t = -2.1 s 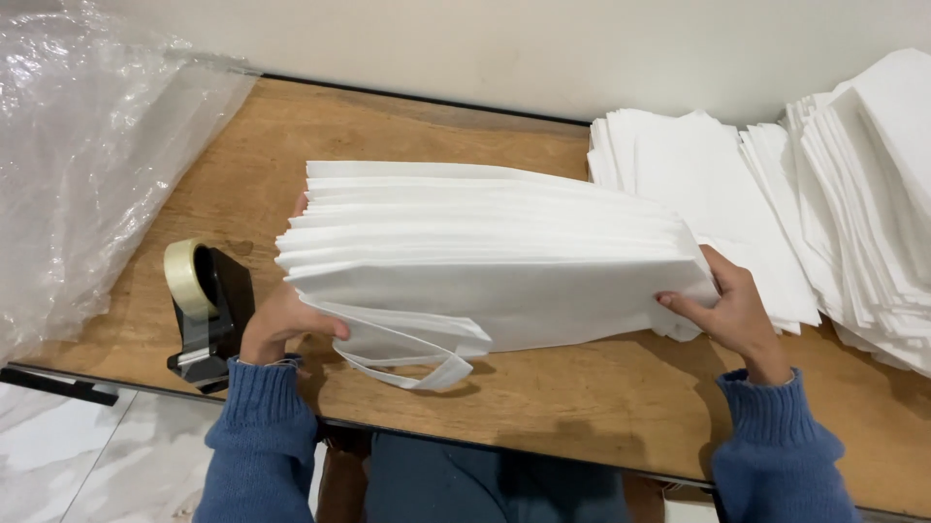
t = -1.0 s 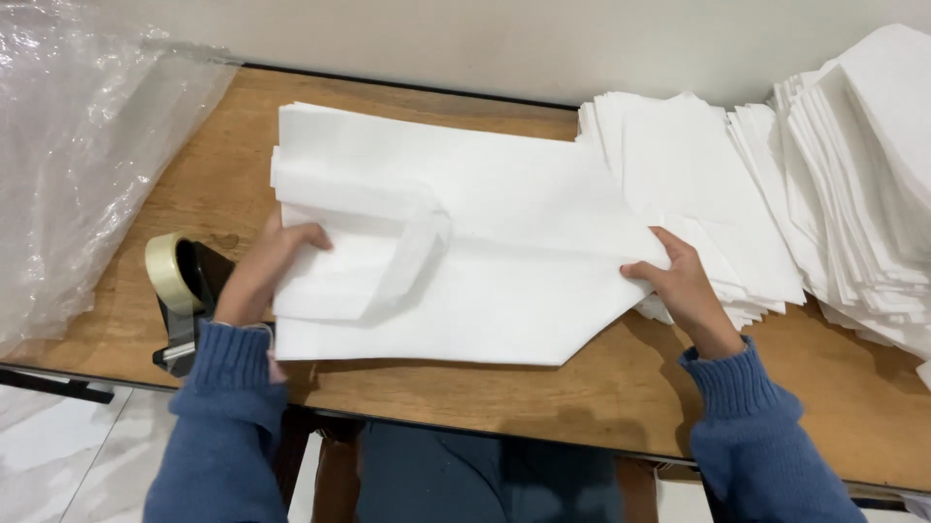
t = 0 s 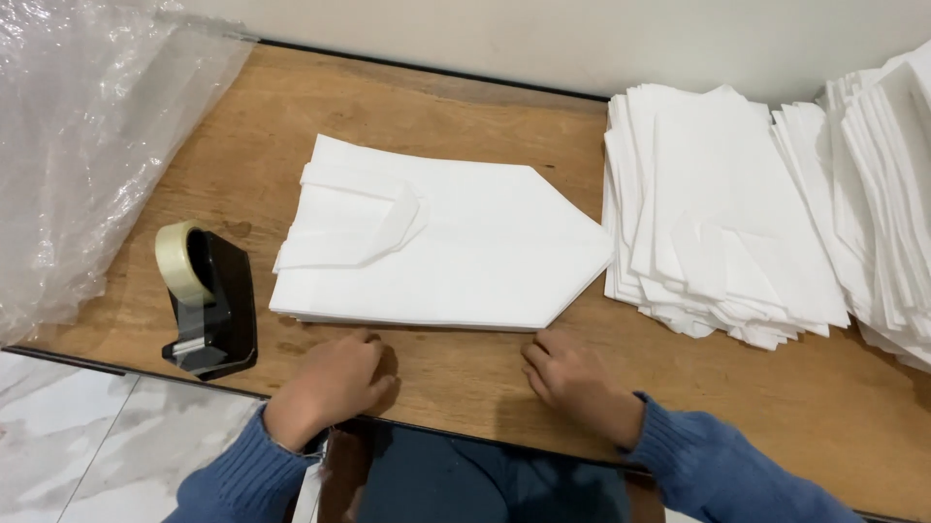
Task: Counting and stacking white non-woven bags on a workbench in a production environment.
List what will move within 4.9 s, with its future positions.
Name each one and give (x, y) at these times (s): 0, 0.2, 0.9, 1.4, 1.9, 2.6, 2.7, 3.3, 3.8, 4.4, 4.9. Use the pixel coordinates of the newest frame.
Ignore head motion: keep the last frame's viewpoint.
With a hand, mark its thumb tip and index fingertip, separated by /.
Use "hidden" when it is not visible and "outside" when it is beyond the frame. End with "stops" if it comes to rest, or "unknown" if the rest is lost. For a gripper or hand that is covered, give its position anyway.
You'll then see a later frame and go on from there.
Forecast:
stack of white non-woven bags: (433, 244) (432, 233) (432, 133) (432, 108) stops
white non-woven bag: (727, 203) (727, 203) (727, 203) (727, 203) (727, 203) (743, 200) (742, 203) (564, 322) (484, 304) (466, 294) (458, 290)
left hand: (395, 378)/(372, 375) (376, 350)/(367, 338) (389, 219)/(379, 212) (407, 191)/(387, 170) (499, 216)/(488, 204) (672, 257)/(651, 271) (659, 253)/(647, 253) (469, 215)/(492, 196) (501, 316)/(491, 275) (365, 219)/(342, 196) (360, 221)/(342, 203)
right hand: (524, 364)/(529, 360) (526, 348)/(520, 335) (506, 230)/(503, 227) (508, 210)/(500, 188) (520, 233)/(520, 214) (717, 258)/(729, 251) (734, 262)/(739, 247) (547, 318)/(554, 271) (490, 282)/(483, 247) (467, 274)/(468, 246) (503, 252)/(513, 222)

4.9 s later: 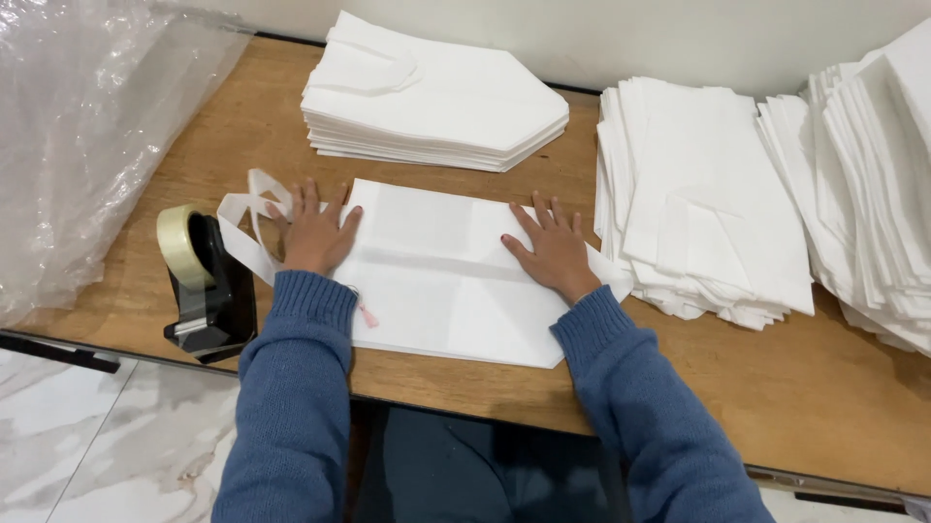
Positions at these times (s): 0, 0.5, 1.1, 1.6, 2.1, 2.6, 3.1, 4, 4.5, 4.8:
white non-woven bag: (708, 192) (708, 192) (708, 192) (731, 207) (612, 261) (470, 267) stops
white non-woven bag: hidden hidden hidden hidden (730, 180) (730, 180) (730, 180) (730, 180) (753, 193) (808, 199)
left hand: (362, 206)/(344, 189) (367, 202)/(353, 177) (652, 251)/(644, 207) (695, 214)/(656, 194) (495, 156)/(495, 157) (399, 206)/(369, 164) (452, 256)/(437, 226) (631, 290)/(624, 257) (687, 297)/(666, 293) (600, 178)/(620, 217)
right hand: (502, 235)/(511, 208) (511, 230)/(527, 202) (724, 224)/(744, 192) (719, 282)/(731, 252) (586, 406)/(591, 269) (416, 347)/(420, 295) (486, 260)/(497, 225) (638, 215)/(669, 177) (715, 300)/(713, 262) (740, 321)/(688, 270)

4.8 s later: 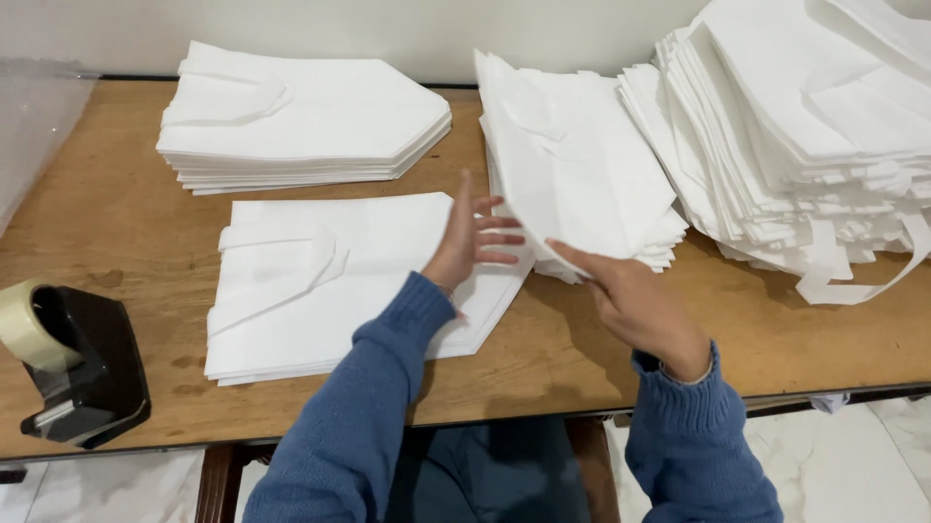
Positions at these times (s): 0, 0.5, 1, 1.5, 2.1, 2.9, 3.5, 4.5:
white non-woven bag: (545, 167) (379, 263) (313, 289) (340, 282) (363, 280) (363, 280) (363, 280) hidden
white non-woven bag: hidden (576, 162) (576, 162) (576, 162) (576, 162) (565, 159) (499, 144) (338, 284)
left hand: (460, 170)/(499, 203) (260, 130)/(294, 156) (238, 341)/(209, 287) (390, 263)/(375, 226) (432, 236)/(419, 197) (500, 189)/(520, 173) (423, 135)/(429, 129) (361, 242)/(352, 213)
right hand: (596, 280)/(548, 243) (539, 321)/(498, 337) (518, 292)/(474, 282) (400, 275)/(414, 235) (494, 196)/(510, 165) (553, 222)/(547, 203) (608, 158)/(569, 147) (405, 257)/(403, 218)

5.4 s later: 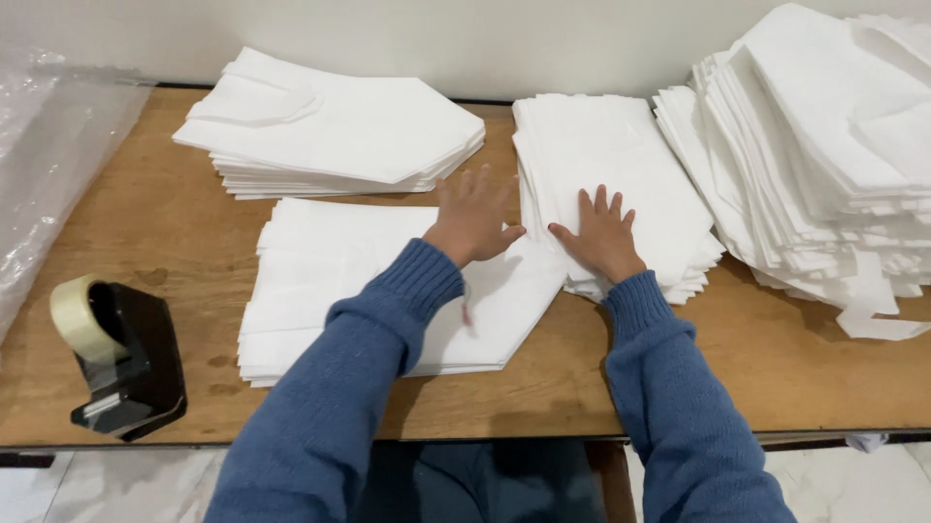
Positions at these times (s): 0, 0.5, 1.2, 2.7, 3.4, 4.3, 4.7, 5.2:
white non-woven bag: (618, 182) (622, 183) (413, 225) (384, 290) (384, 290) hidden hidden hidden
white non-woven bag: hidden hidden (608, 188) (608, 188) (616, 186) (403, 253) (393, 282) (405, 281)
left hand: (520, 227)/(514, 178) (546, 207)/(578, 181) (303, 228)/(332, 201) (463, 246)/(449, 207) (540, 207)/(572, 172) (364, 295)/(385, 269) (394, 364)/(396, 287) (421, 259)/(403, 231)
right hand: (551, 226)/(583, 195) (639, 221)/(623, 199) (520, 270)/(486, 255) (536, 212)/(550, 180) (625, 228)/(610, 213) (460, 308)/(412, 272) (395, 367)/(400, 309) (438, 285)/(443, 251)

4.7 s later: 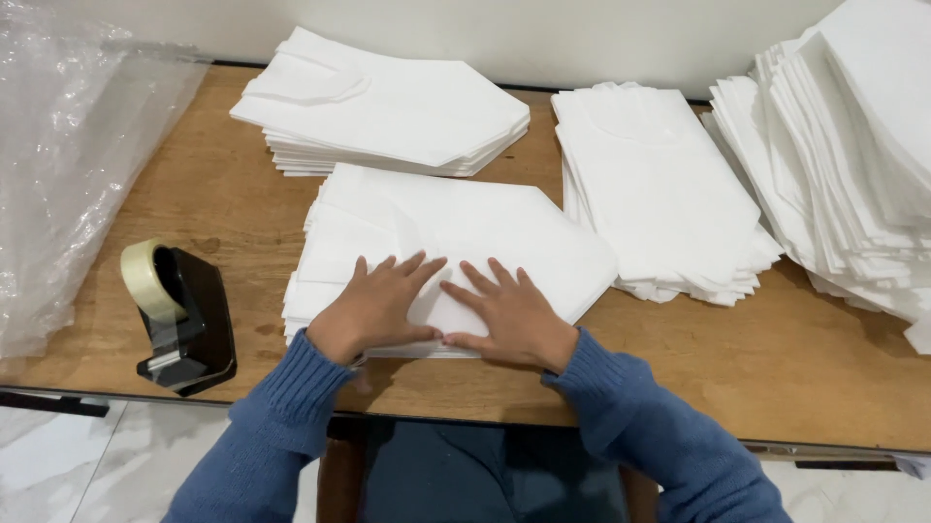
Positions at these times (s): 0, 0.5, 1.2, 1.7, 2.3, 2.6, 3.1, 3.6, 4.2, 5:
white non-woven bag: (658, 182) (658, 182) (675, 179) (625, 176) (457, 251) (453, 258) (443, 255) (456, 255) (456, 255) hidden
white non-woven bag: hidden hidden hidden (690, 171) (690, 171) (690, 171) (690, 171) (690, 171) (640, 168) (447, 253)
left hand: (439, 340)/(442, 265) (467, 239)/(449, 211) (577, 212)/(586, 171) (518, 156)/(542, 137) (374, 329)/(386, 274) (429, 232)/(417, 185) (428, 227)/(418, 201) (537, 241)/(540, 194) (531, 148)/(575, 63) (385, 333)/(364, 294)
right hand: (441, 342)/(445, 287) (483, 266)/(489, 232) (626, 231)/(624, 210) (708, 227)/(671, 207) (529, 326)/(496, 316) (491, 290)/(483, 242) (465, 261)/(480, 226) (581, 214)/(614, 177) (746, 207)/(714, 169) (504, 346)/(478, 318)

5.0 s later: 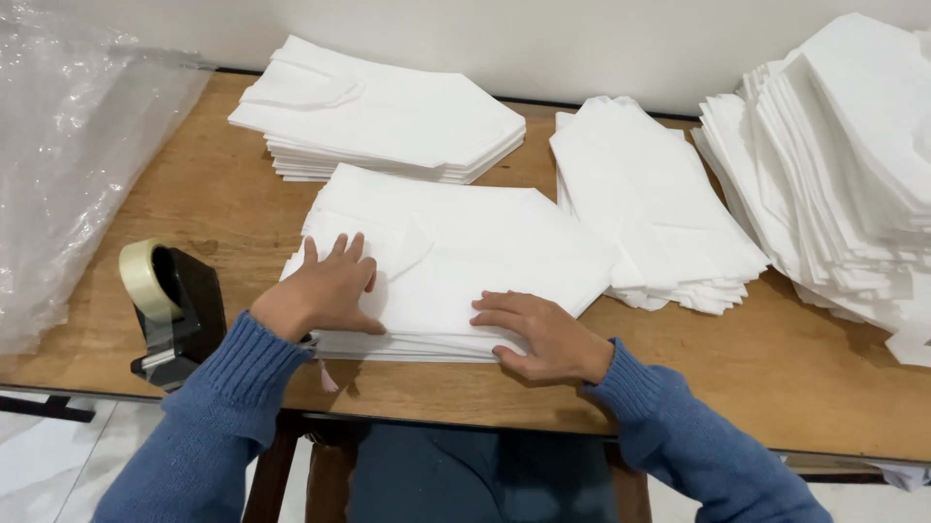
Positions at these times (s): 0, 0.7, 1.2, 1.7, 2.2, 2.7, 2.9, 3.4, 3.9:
white non-woven bag: (655, 200) (655, 200) (655, 200) (654, 198) (591, 170) (436, 222) (438, 247) (444, 259) (444, 258)
left hand: (381, 335)/(362, 298) (450, 236)/(430, 211) (547, 248)/(541, 204) (596, 297)/(589, 249) (552, 204)/(538, 170) (343, 222)/(341, 192) (338, 235)/(304, 186) (425, 239)/(409, 211) (490, 248)/(479, 203)
right hand: (498, 349)/(473, 322) (465, 257)/(476, 230) (646, 309)/(636, 252) (700, 209)/(692, 229) (632, 168)/(621, 150) (503, 237)/(514, 208) (484, 262)/(504, 231) (484, 262)/(499, 229) (610, 260)/(608, 194)

